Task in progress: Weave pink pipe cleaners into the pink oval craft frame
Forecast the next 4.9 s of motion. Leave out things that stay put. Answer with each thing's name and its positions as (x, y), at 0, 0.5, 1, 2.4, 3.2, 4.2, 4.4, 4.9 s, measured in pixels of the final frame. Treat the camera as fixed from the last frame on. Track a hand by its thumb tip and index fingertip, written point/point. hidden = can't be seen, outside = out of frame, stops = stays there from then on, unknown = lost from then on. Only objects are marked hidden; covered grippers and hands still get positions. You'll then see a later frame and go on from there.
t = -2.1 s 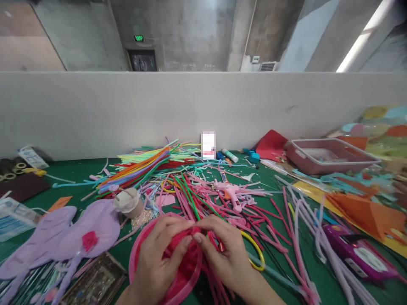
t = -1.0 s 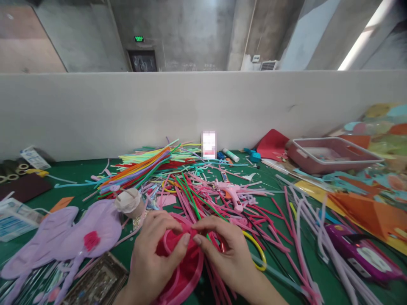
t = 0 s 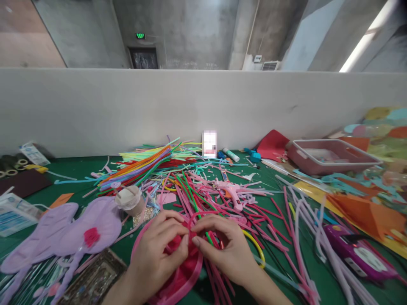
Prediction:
pink pipe cleaner: (191, 233) (190, 235) (192, 236) (190, 225) (192, 229) (189, 220) (190, 219) (186, 225)
left hand: (186, 237)/(190, 244) (185, 238)/(190, 243) (188, 238)/(190, 249) (187, 223)/(189, 234) (189, 221)/(189, 236) (182, 236)/(186, 223) (187, 233)/(189, 228) (196, 235)/(197, 234)
right hand: (192, 240)/(189, 236) (191, 240)/(188, 237) (195, 239)/(192, 235) (194, 231)/(191, 224) (196, 232)/(191, 230) (199, 234)/(187, 235) (199, 233)/(191, 231) (202, 231)/(189, 230)

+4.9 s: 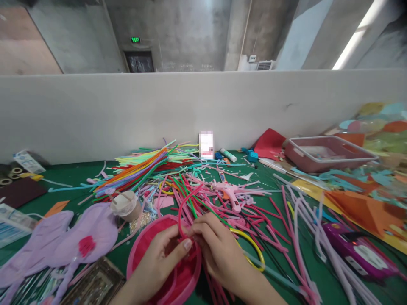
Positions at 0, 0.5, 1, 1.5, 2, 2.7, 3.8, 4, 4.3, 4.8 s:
pink pipe cleaner: (182, 230) (182, 226) (184, 234) (184, 225) (189, 228) (191, 228) (185, 245) (185, 239) (185, 237) (187, 229)
left hand: (192, 240)/(194, 239) (189, 230)/(189, 242) (191, 239)/(185, 252) (181, 221)/(181, 218) (191, 236)/(186, 225) (189, 230)/(184, 234) (188, 249)/(185, 251) (190, 242)/(187, 251) (189, 239)/(186, 251) (189, 230)/(188, 242)
right hand: (199, 235)/(185, 235) (197, 234)/(187, 232) (195, 234)/(190, 238) (195, 220)/(190, 225) (193, 221)/(190, 229) (193, 224)/(194, 231) (181, 251)/(190, 253) (181, 247)/(189, 251) (183, 241)/(187, 245) (190, 232)/(189, 237)

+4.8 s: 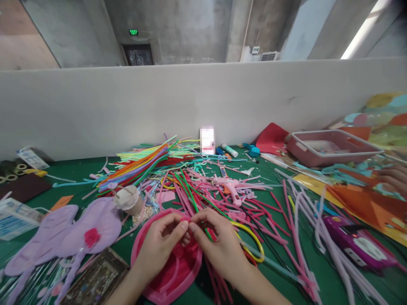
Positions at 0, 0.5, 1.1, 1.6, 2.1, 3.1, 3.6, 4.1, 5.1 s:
pink pipe cleaner: (188, 222) (190, 225) (192, 227) (189, 220) (190, 218) (190, 220) (190, 225) (189, 218) (193, 232)
left hand: (190, 222)/(189, 234) (191, 226)/(190, 233) (190, 232)/(192, 234) (187, 219)/(184, 228) (191, 219)/(189, 224) (191, 224)/(187, 232) (196, 234)/(189, 244) (194, 236)/(189, 244) (188, 219)/(187, 229)
right hand: (191, 224)/(190, 229) (191, 224)/(189, 226) (193, 220)/(193, 228) (195, 217)/(192, 215) (195, 218)/(192, 222) (197, 221)/(195, 224) (198, 227)/(196, 231) (199, 216)/(197, 216) (197, 235)/(182, 232)

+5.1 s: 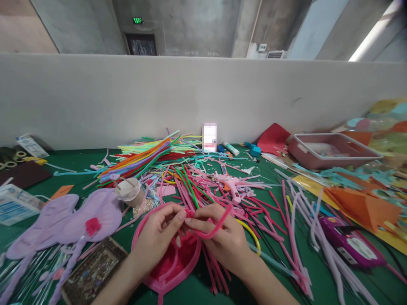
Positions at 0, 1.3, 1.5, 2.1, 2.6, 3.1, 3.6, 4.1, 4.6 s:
pink pipe cleaner: (194, 224) (192, 212) (189, 206) (193, 219) (190, 211) (195, 223) (194, 221) (193, 209) (188, 214)
left hand: (190, 211)/(188, 222) (193, 214)/(193, 217) (191, 211)/(190, 213) (196, 223)/(192, 231) (189, 214)/(189, 220) (194, 233)/(188, 238) (193, 225)/(189, 231) (193, 216)/(189, 218) (188, 216)/(186, 224)
right hand: (198, 227)/(184, 224) (194, 210)/(195, 215) (194, 209)/(193, 210) (195, 223)/(194, 228) (193, 215)/(192, 223) (190, 228)/(188, 230) (192, 222)/(192, 227) (192, 211)/(191, 216) (189, 220)/(191, 224)

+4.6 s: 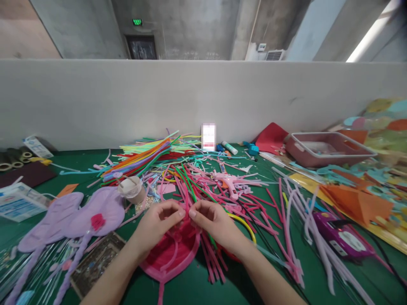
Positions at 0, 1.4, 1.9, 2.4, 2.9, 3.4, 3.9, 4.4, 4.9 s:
pink pipe cleaner: (187, 208) (194, 223) (190, 212) (189, 204) (189, 214) (186, 221) (187, 212) (189, 219) (187, 211)
left hand: (187, 210)/(185, 218) (198, 221)/(187, 236) (189, 208)/(184, 221) (188, 207)/(188, 216) (193, 219)/(188, 227) (189, 229)/(181, 232) (188, 208)/(185, 221) (192, 220)/(191, 229) (182, 207)/(186, 217)
right hand: (188, 213)/(190, 218) (190, 229)/(200, 232) (191, 218)/(194, 223) (190, 208)/(192, 211) (192, 222)/(194, 221) (189, 230)/(191, 229) (189, 212)/(190, 219) (190, 220)/(195, 225) (197, 215)/(189, 214)

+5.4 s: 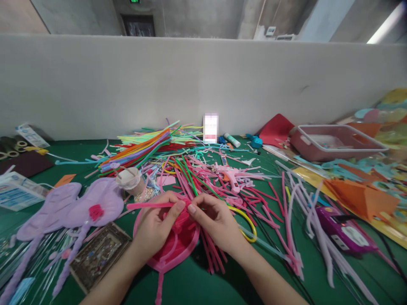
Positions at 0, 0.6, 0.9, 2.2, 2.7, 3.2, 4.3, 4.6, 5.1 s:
pink pipe cleaner: (186, 203) (186, 196) (192, 196) (189, 205) (190, 205) (190, 202) (193, 204) (188, 204) (185, 206)
left hand: (184, 201)/(182, 216) (186, 194)/(185, 206) (178, 193)/(185, 206) (192, 211)/(186, 213) (193, 210)/(193, 219) (191, 205)/(188, 214) (184, 206)/(180, 214) (189, 201)/(185, 211) (183, 201)/(182, 201)
right hand: (187, 206)/(190, 214) (196, 194)/(193, 205) (196, 195)/(195, 201) (190, 204)/(193, 212) (191, 202)/(193, 214) (192, 201)/(192, 209) (195, 196)/(202, 207) (192, 196)/(190, 206) (189, 207)/(187, 214)

